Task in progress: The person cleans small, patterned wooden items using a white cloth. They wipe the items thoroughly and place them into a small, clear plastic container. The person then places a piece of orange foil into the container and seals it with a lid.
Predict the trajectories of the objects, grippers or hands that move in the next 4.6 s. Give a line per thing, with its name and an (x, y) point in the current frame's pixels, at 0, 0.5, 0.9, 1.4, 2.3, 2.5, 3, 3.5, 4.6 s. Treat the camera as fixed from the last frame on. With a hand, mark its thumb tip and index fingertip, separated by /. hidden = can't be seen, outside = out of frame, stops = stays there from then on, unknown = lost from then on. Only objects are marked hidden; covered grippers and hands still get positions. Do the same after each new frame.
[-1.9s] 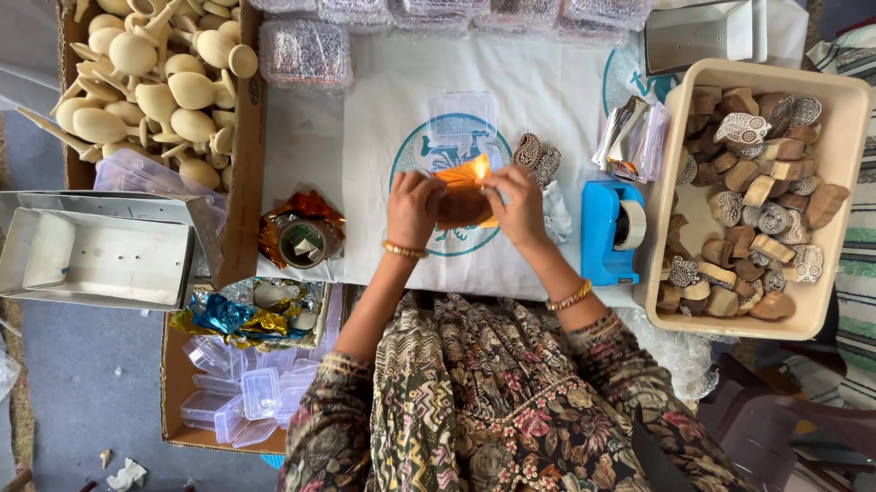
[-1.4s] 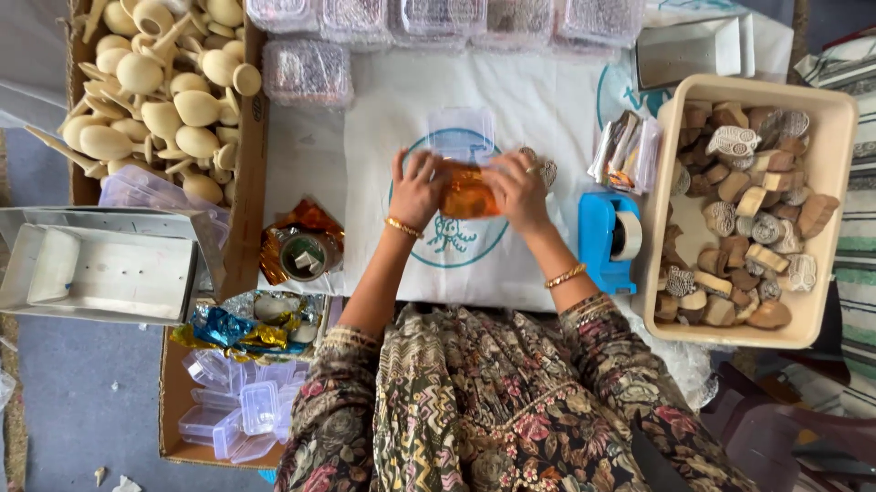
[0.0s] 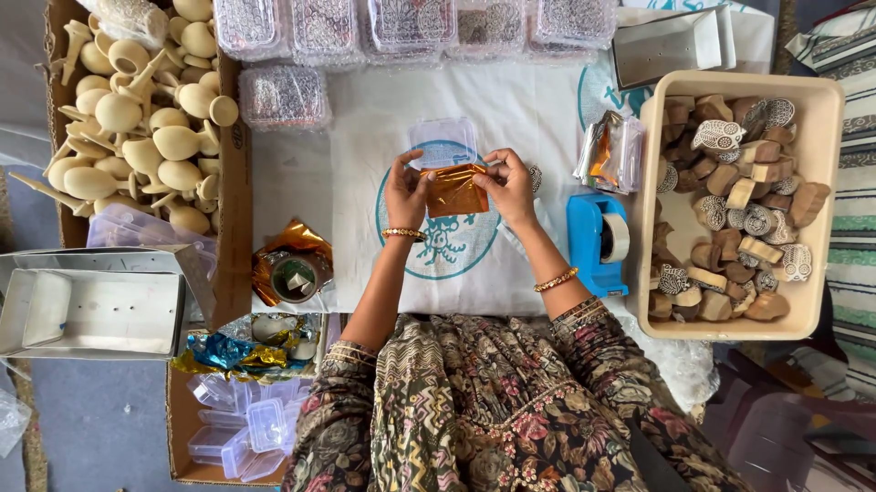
carved paisley wooden block: (508, 165) (508, 165) (508, 165) (508, 165) (508, 165) (508, 165) (501, 172) (483, 183) (468, 193)
carved paisley wooden block: (532, 178) (532, 178) (532, 178) (532, 178) (532, 178) (532, 178) (532, 178) (532, 178) (491, 179)
left hand: (434, 172)/(424, 154) (430, 182)/(427, 157) (439, 216)/(447, 201) (442, 219)/(446, 203) (452, 227)/(441, 203) (453, 228)/(441, 204) (455, 230)/(441, 201) (454, 231)/(442, 201) (439, 234)/(431, 216)
right hand: (473, 175)/(483, 161) (465, 172)/(475, 161) (463, 186)/(468, 174) (470, 196)/(467, 179) (457, 211)/(459, 193) (482, 191)/(477, 176) (497, 190)/(500, 149) (482, 197)/(486, 157) (481, 195)/(492, 160)

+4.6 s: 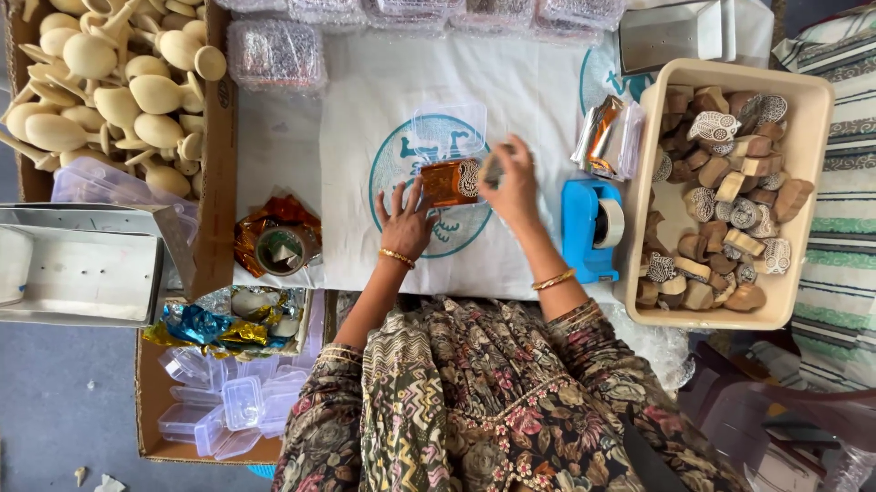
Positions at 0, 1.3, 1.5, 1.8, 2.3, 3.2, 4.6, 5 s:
clear plastic hinged container: (450, 163) (450, 163) (450, 163) (451, 169) (451, 188) (476, 215) (465, 217) (465, 217)
carved paisley wooden block: (494, 165) (435, 182) (435, 180) (435, 180) (435, 180) hidden hidden hidden
piece of bubble wrap: hidden hidden hidden hidden hidden hidden (577, 365) (596, 370)
left hand: (436, 219)/(429, 201) (416, 212)/(411, 176) (414, 168)/(396, 139) (410, 144)/(399, 121) (446, 234)/(439, 191) (494, 245)/(492, 210) (556, 378)/(555, 373) (573, 386)/(598, 374)
right hand: (482, 182)/(495, 145) (434, 208)/(442, 170) (473, 154)/(506, 121) (519, 138)/(501, 125) (456, 238)/(474, 192) (574, 365)/(572, 358) (561, 391)/(570, 387) (602, 377)/(620, 370)

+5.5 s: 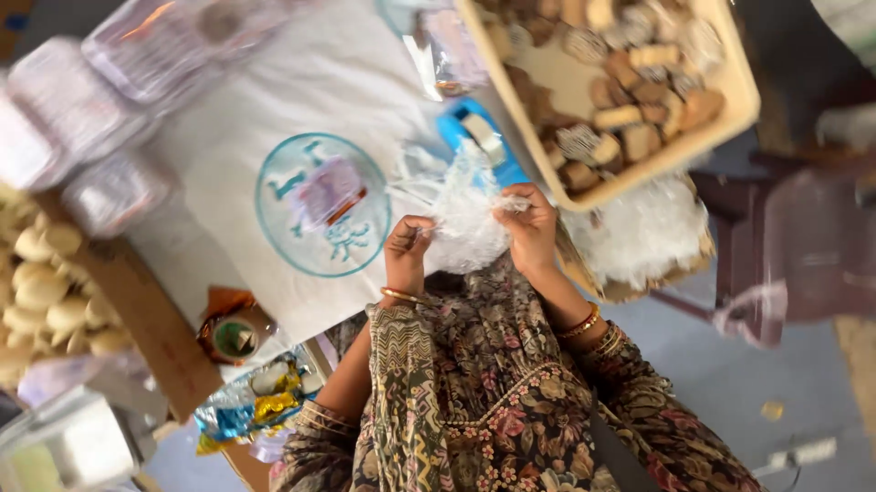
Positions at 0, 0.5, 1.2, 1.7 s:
piece of bubble wrap: (465, 219) (376, 235) (336, 259) (321, 239)
left hand: (431, 233)/(431, 227) (356, 245)/(353, 246) (296, 275)/(297, 281) (350, 270)/(277, 253)
right hand: (496, 212)/(505, 195) (392, 234)/(388, 208) (358, 240)/(352, 222) (348, 213)/(345, 208)

